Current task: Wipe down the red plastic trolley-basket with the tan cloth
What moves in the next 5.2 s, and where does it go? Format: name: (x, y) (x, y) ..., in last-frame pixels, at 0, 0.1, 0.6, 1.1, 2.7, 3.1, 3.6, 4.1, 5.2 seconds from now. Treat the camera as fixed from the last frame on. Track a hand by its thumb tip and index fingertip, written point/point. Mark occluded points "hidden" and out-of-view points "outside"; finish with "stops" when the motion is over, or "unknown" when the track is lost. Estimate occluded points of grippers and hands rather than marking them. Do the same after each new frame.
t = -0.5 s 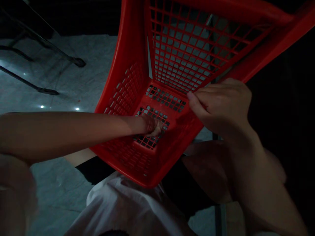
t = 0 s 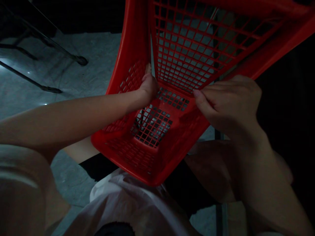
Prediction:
red plastic trolley-basket: (168, 90) (169, 91) (167, 88) (171, 77) (170, 41) (171, 33) (168, 43) (168, 35) (158, 34)
tan cloth: hidden hidden (153, 115) (156, 129) (133, 97) (166, 74) (169, 74) (177, 60) (166, 79)
right hand: (193, 91)/(200, 105) (193, 91)/(200, 104) (190, 91)/(190, 93) (163, 113)/(158, 101) (139, 104)/(133, 99) (165, 85)/(160, 79) (172, 76)/(175, 75) (174, 62)/(170, 63) (174, 74)/(169, 73)

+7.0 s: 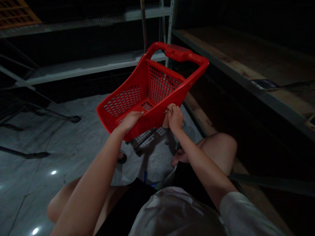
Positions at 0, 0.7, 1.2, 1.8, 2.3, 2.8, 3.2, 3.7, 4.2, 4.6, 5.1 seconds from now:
red plastic trolley-basket: (149, 96) (152, 96) (154, 96) (155, 97) (156, 97) (157, 97) (155, 101) (154, 101) (152, 102) (149, 100) (147, 99)
tan cloth: (168, 116) (154, 129) (145, 138) (152, 134) (148, 144) (155, 133) (161, 123) (155, 128) (166, 111) (180, 87) (172, 97)
left hand: (146, 111)/(145, 118) (149, 115)/(149, 119) (149, 115)/(149, 120) (150, 117)/(150, 120) (150, 118)/(152, 122) (146, 111)/(153, 113) (128, 126)/(128, 131) (129, 127)/(129, 133) (124, 128)/(122, 136) (112, 123)/(110, 130) (144, 97)/(147, 104)
right hand: (169, 111)/(167, 109) (159, 118)/(158, 121) (152, 122)/(149, 122) (161, 121)/(159, 119) (155, 129)/(154, 130) unknown

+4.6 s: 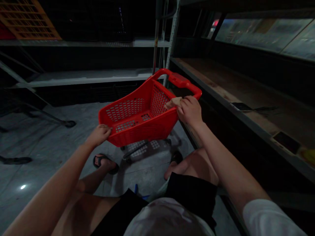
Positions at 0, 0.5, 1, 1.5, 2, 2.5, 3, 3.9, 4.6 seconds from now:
red plastic trolley-basket: (148, 111) (146, 110) (150, 106) (152, 103) (152, 103) (150, 107) (151, 109) (160, 121) (155, 124)
tan cloth: (174, 103) (167, 110) (164, 114) (168, 116) (161, 131) (171, 116) (179, 117) (188, 110) (162, 127)
left hand: (112, 129)/(109, 136) (144, 108)/(145, 115) (147, 105)/(145, 112) (146, 103)/(144, 110) (147, 103)/(145, 110) (145, 109)/(143, 116) (139, 110)/(140, 114) (146, 106)/(150, 120) (132, 101)/(130, 116)
right hand: (174, 107)/(175, 104) (173, 110)/(170, 109) (166, 114)/(165, 117) (170, 120)/(167, 123) (164, 133)/(161, 135) (170, 120)/(168, 121) (187, 119)/(182, 116) (197, 109)/(190, 103) (177, 135)/(169, 132)

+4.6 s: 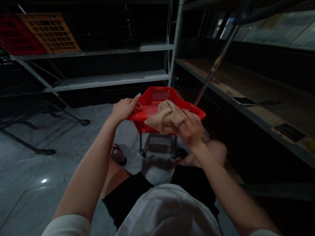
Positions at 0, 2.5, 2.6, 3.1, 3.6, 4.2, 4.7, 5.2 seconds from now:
red plastic trolley-basket: (160, 115) (126, 101) (124, 102) (127, 104) (123, 107) (122, 108) (122, 107) (112, 108)
tan cloth: (166, 117) hidden (147, 103) (139, 118) (134, 127) (134, 142) (130, 123) (120, 117)
left hand: (141, 96)/(139, 110) (142, 111)/(136, 115) (144, 110)/(138, 114) (123, 117)/(123, 112) (106, 118)/(107, 115) (104, 118)/(105, 115) (100, 120)/(103, 117) (109, 120)/(110, 120)

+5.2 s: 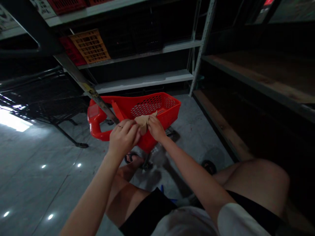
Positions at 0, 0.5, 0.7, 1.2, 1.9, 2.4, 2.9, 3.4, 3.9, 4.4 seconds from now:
red plastic trolley-basket: (140, 115) (143, 116) (147, 117) (162, 123) (173, 115) (176, 115) (179, 114) (177, 117) stops
tan cloth: (144, 122) (151, 121) (149, 124) (198, 127) (176, 127) (182, 133) (168, 139) (194, 131) (206, 135) (168, 148)
left hand: (137, 127)/(137, 127) (146, 121)/(141, 124) (149, 122)/(142, 125) (152, 123)/(145, 128) (165, 117)/(159, 123) (171, 116)/(164, 122) (173, 116)/(167, 123) (177, 119)/(170, 126) (172, 124)/(164, 130) (165, 121)/(159, 128)
right hand: (148, 124)/(143, 122) (154, 120)/(152, 119) (150, 123)/(148, 122) (202, 127)/(198, 126) (175, 135)/(174, 128) (185, 128)/(184, 128) (169, 135)/(170, 134) (188, 133)/(193, 130) (216, 125)/(213, 127) (174, 139)/(175, 141)

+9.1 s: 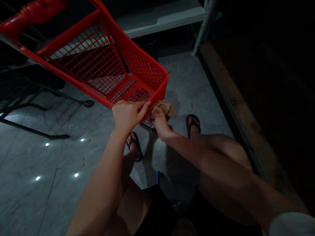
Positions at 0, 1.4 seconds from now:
tan cloth: (164, 109) (153, 118)

